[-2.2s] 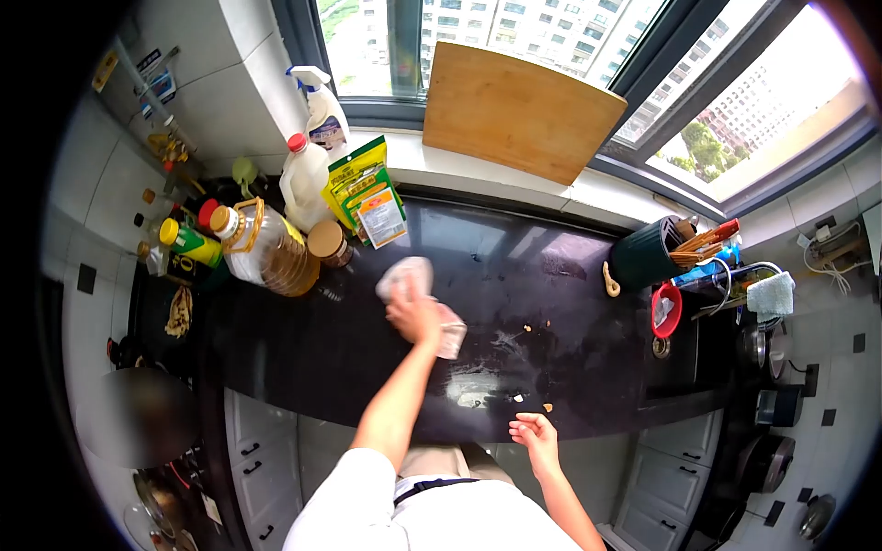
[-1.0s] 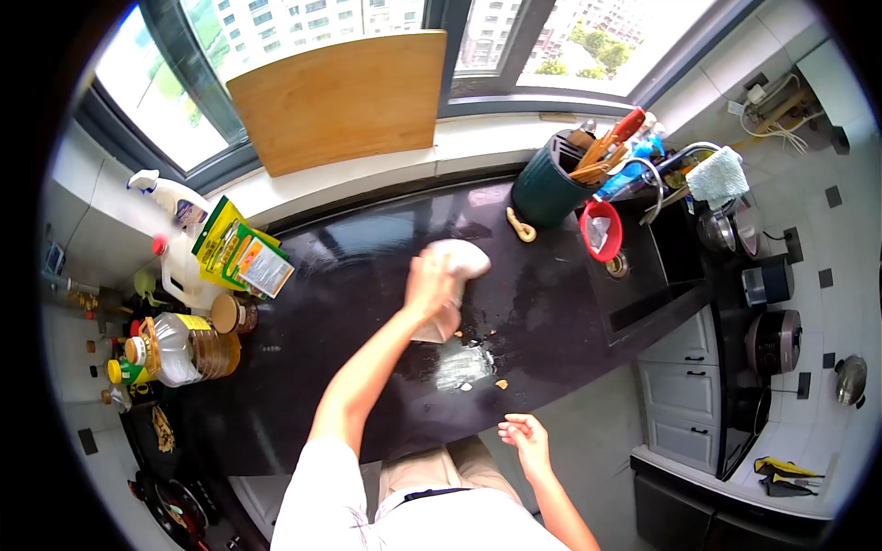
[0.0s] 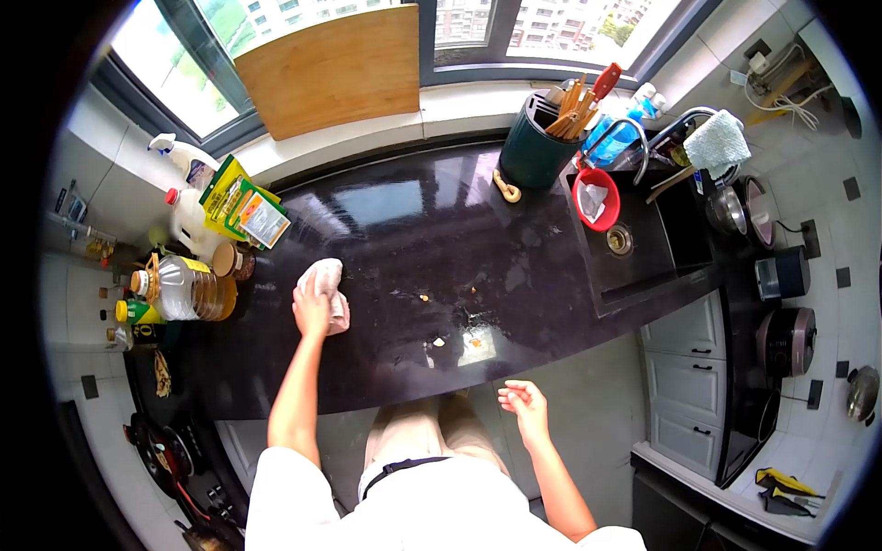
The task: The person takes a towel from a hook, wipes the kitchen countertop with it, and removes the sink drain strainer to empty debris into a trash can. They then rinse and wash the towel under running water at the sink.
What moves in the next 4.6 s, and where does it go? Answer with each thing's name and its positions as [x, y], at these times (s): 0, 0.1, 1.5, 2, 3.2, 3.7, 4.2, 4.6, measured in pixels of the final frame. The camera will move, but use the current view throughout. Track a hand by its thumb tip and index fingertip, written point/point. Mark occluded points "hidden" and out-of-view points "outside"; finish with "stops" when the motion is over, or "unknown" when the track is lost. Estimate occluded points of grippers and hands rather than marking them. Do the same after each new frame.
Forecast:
pink and white towel: [327, 292] [355, 287] [447, 296] [375, 359] [578, 238] [414, 319] [572, 266] [602, 281]
left hand: [321, 296]/[312, 271] [360, 290]/[349, 269] [432, 300]/[423, 270] [374, 366]/[346, 353] [582, 239]/[585, 217] [414, 325]/[396, 303] [584, 278]/[571, 258] [588, 285]/[578, 262]
right hand: [511, 394]/[508, 384] [506, 395]/[503, 386] [540, 396]/[537, 386] [589, 329]/[586, 317] [655, 300]/[649, 294] [630, 302]/[623, 296] [657, 291]/[650, 286] [686, 279]/[679, 275]

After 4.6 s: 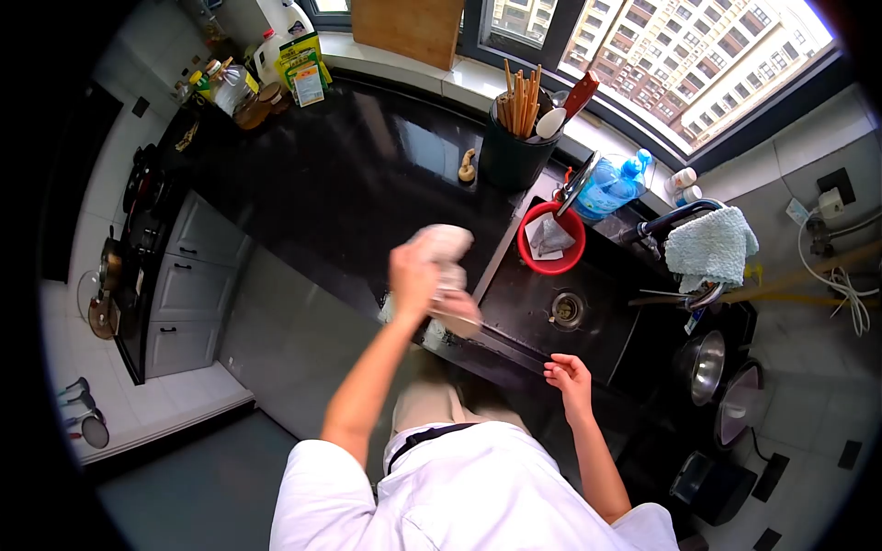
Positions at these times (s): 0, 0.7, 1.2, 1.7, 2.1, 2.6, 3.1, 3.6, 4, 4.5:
pink and white towel: [444, 273] [308, 238] [498, 326] [242, 191] [266, 221] [457, 315] [470, 280] [477, 268] [469, 260] [466, 257]
left hand: [427, 264]/[430, 235] [315, 256]/[307, 228] [508, 326]/[515, 303] [246, 200]/[236, 180] [276, 234]/[267, 211] [481, 342]/[491, 312] [461, 277]/[458, 245] [470, 267]/[469, 238] stops
right hand: [556, 366]/[553, 357] [485, 372]/[483, 363] [539, 389]/[537, 380] [445, 341]/[444, 332] [423, 335]/[423, 327] [535, 375]/[536, 365] [605, 413]/[604, 405] [569, 348]/[568, 333] [527, 289]/[535, 272] [508, 250]/[510, 238]

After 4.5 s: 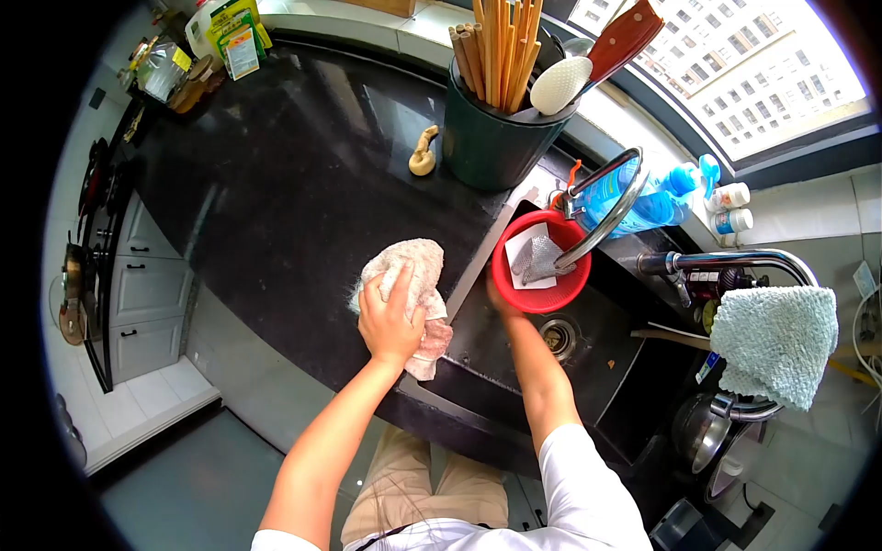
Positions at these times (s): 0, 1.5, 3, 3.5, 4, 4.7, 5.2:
right hand: [482, 267]/[486, 251] [461, 369]/[455, 357] [555, 334]/[555, 316] [513, 354]/[510, 338] [572, 374]/[565, 365] [562, 361]/[564, 348] [561, 346]/[565, 343]

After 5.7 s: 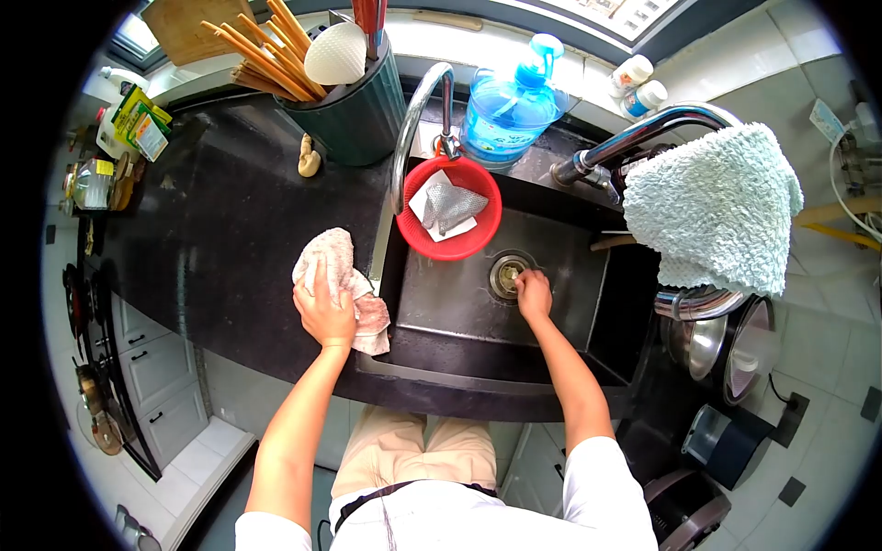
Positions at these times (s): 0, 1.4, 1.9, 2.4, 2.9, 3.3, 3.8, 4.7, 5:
metal sink drain strainer: [510, 277] [468, 307] [488, 371] [469, 327] hidden hidden hidden hidden hidden
left hand: [337, 291]/[321, 259] [341, 292]/[319, 261] [364, 357]/[326, 337] [383, 417]/[351, 404] [344, 543]/[318, 543] outside outside outside outside
right hand: [519, 282]/[521, 281] [479, 325]/[478, 322] [506, 374]/[506, 372] [480, 328]/[481, 322] [399, 463]/[387, 456] outside outside outside outside

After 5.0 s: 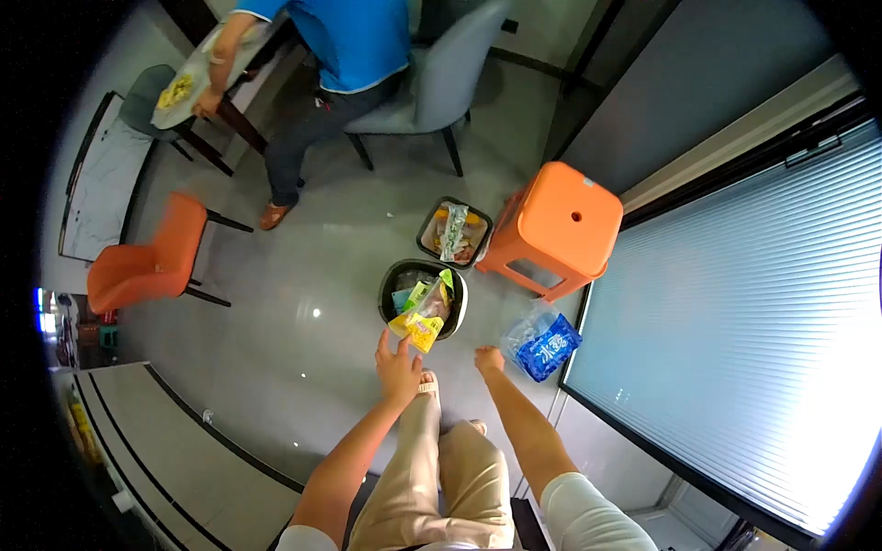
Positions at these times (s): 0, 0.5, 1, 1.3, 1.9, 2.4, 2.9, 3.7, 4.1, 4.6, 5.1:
white trash can with black liner: [423, 300] [423, 300] [468, 361] [550, 457] [634, 532] [663, 521] [677, 503] stops
left hand: [417, 358]/[407, 335] [422, 348]/[416, 328] [454, 388]/[451, 368] [550, 476]/[560, 457] [663, 542]/[674, 529] [716, 521]/[723, 512] [712, 512]/[716, 505] [734, 515]/[739, 507] [772, 486]/[778, 478] [795, 459]/[798, 454] [787, 473]/[788, 470]
right hand: [474, 347]/[480, 349] [443, 323]/[456, 327] [484, 396]/[485, 398] [541, 498]/[541, 495] outside/[607, 547] [653, 532]/[649, 528] [670, 511]/[666, 509] [687, 517]/[685, 514] [763, 505]/[763, 504] [765, 480]/[764, 480] [759, 473]/[757, 473]

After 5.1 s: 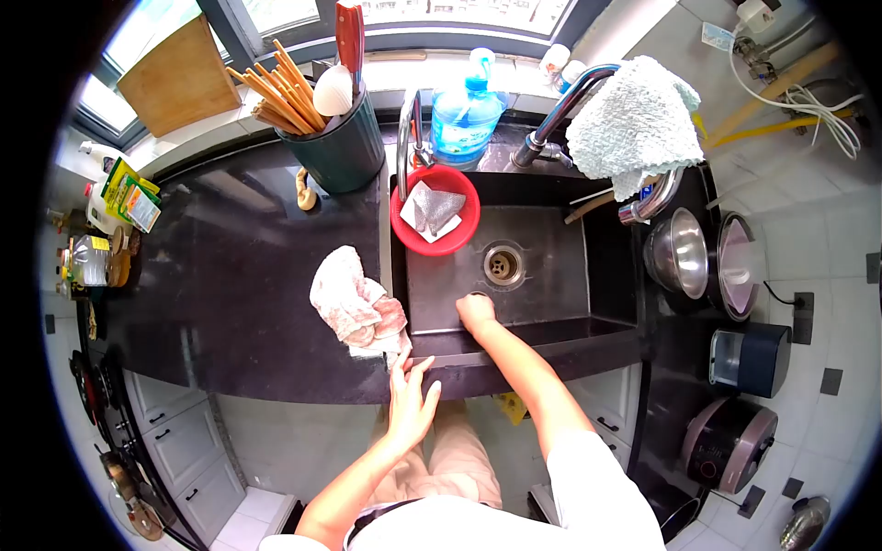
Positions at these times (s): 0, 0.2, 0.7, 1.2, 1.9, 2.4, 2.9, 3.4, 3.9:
metal sink drain strainer: [477, 298] [479, 300] [543, 334] [565, 401] [499, 380] [512, 386] [497, 386] [499, 387] [526, 380]
left hand: [438, 387]/[429, 359] [430, 387]/[422, 360] [471, 375]/[472, 347] [551, 440]/[560, 424] [491, 420]/[495, 407] stops
right hand: [467, 310]/[466, 311] [461, 305]/[462, 306] [554, 365]/[553, 360] [569, 415]/[565, 414] [504, 384]/[502, 381] [512, 391]/[511, 389] [497, 391]/[496, 392] [509, 391]/[508, 391] [518, 389]/[518, 389]

